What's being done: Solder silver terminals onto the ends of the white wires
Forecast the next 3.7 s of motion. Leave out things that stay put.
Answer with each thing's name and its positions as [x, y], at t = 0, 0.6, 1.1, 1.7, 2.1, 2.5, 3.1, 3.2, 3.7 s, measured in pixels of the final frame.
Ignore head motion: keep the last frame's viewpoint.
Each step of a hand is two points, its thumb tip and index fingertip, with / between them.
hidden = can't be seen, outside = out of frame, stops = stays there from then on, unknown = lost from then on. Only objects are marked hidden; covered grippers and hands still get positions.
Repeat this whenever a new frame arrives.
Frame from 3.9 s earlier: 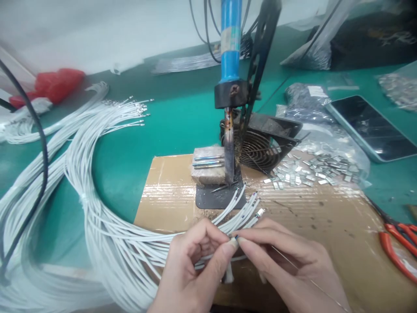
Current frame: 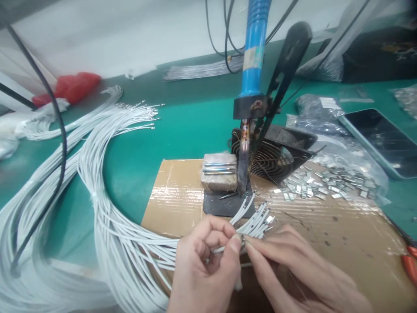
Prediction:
thin solder wire: [296, 283] [343, 254] [368, 238] [323, 272] [320, 280] [320, 280] [326, 274] [328, 272] [318, 272]
silver terminal: hidden hidden [288, 198] [259, 238] [253, 243] [252, 243] [261, 238] [263, 236] [253, 244]
left hand: [255, 232]/[236, 245] [251, 244]/[240, 253] [249, 235]/[239, 244] [249, 237]/[239, 246] [250, 240]/[239, 248] [250, 239]/[240, 250] [251, 238]/[240, 245] [249, 240]/[242, 245] [247, 243]/[242, 252]
right hand: [250, 248]/[238, 254] [294, 214]/[297, 231] [291, 201]/[293, 205] [265, 232]/[261, 225] [252, 249]/[246, 244] [253, 249]/[246, 245] unknown

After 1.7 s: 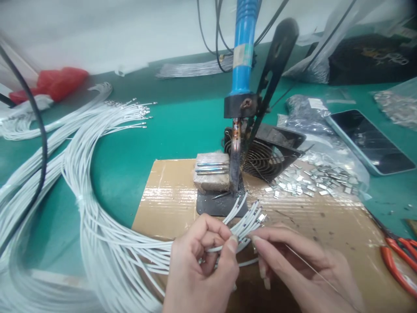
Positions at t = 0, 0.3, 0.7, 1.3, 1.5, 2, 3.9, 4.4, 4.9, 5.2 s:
white wire: [214, 250] [215, 250] [215, 250] [213, 249] [213, 249] [216, 250] [211, 217] [210, 211] [210, 205] [210, 204]
thin solder wire: [311, 268] [309, 276] [309, 276] [314, 270] [316, 268] [307, 268] hidden hidden [286, 234] [289, 234]
silver terminal: [251, 237] [245, 242] [244, 242] [253, 237] [255, 235] [245, 243] [234, 205] [235, 201] [236, 196] [237, 196]
left hand: [241, 237]/[231, 247] [242, 239]/[231, 249] [242, 239]/[232, 250] [243, 237]/[232, 246] [241, 240]/[234, 246] [240, 243]/[234, 252] [228, 213]/[226, 217] [229, 207]/[226, 208] [228, 198]/[227, 202] [228, 198]/[229, 203]
right hand: [257, 231]/[253, 224] [244, 249]/[238, 244] [245, 248]/[238, 245] unknown

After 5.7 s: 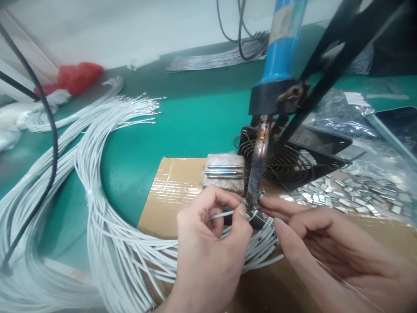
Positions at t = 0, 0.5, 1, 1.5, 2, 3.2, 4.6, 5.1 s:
white wire: [222, 215] [222, 215] [222, 216] [222, 216] [222, 217] [223, 221] [222, 221] [230, 245]
thin solder wire: [326, 267] [327, 270] [324, 267] [321, 267] [321, 269] [320, 273] [317, 276] [334, 298]
silver terminal: [254, 207] [254, 208] [254, 209] [254, 209] [254, 210] [253, 211] [253, 212] [265, 236]
left hand: [246, 208]/[244, 215] [242, 207]/[243, 215] [246, 207]/[244, 215] [244, 208]/[242, 216] [244, 210]/[244, 220] [246, 213]/[246, 220] [246, 213]/[248, 221] [254, 245]/[250, 254]
right hand: [272, 223]/[281, 247] [270, 223]/[281, 248] [270, 224]/[276, 243] [269, 227]/[278, 245] [267, 228]/[273, 242] [268, 224]/[269, 240] [267, 227]/[271, 241] [306, 222]/[320, 224]

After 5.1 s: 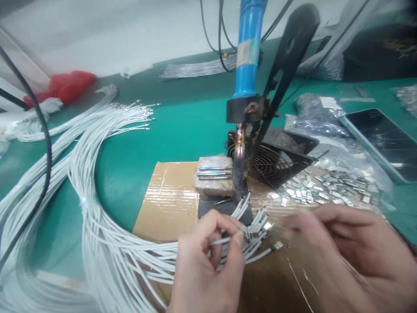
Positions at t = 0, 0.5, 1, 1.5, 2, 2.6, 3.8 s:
white wire: [220, 242] [240, 285] hidden hidden hidden hidden hidden
white wire: hidden hidden [215, 237] [220, 279] [220, 281] [220, 278] [221, 269]
thin solder wire: [309, 280] [301, 229] [299, 229] [338, 292] [327, 262] [333, 304] [307, 294]
silver terminal: [251, 231] [272, 287] hidden hidden hidden hidden hidden
left hand: [242, 240]/[239, 248] [221, 261]/[232, 276] [215, 247]/[224, 260] [264, 260]/[251, 278] [276, 261]/[252, 285] [277, 260]/[252, 282] [262, 249]/[248, 258]
right hand: [285, 215]/[298, 216] [391, 233]/[328, 236] [359, 228]/[313, 237] [265, 260]/[262, 262] [281, 244]/[279, 266] [254, 261]/[245, 256] [264, 251]/[253, 243]

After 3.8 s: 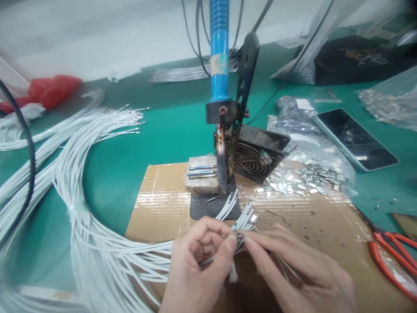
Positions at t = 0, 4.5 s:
white wire: [210, 259] [209, 248]

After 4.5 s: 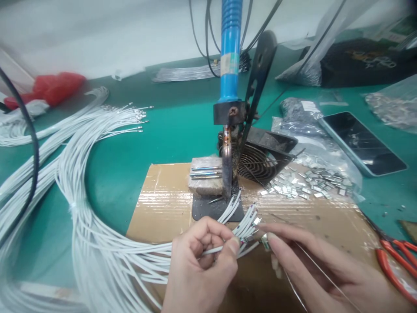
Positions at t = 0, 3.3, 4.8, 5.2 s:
white wire: [212, 251] [202, 216] stops
left hand: [242, 240]/[234, 250] [222, 209]/[221, 213] stops

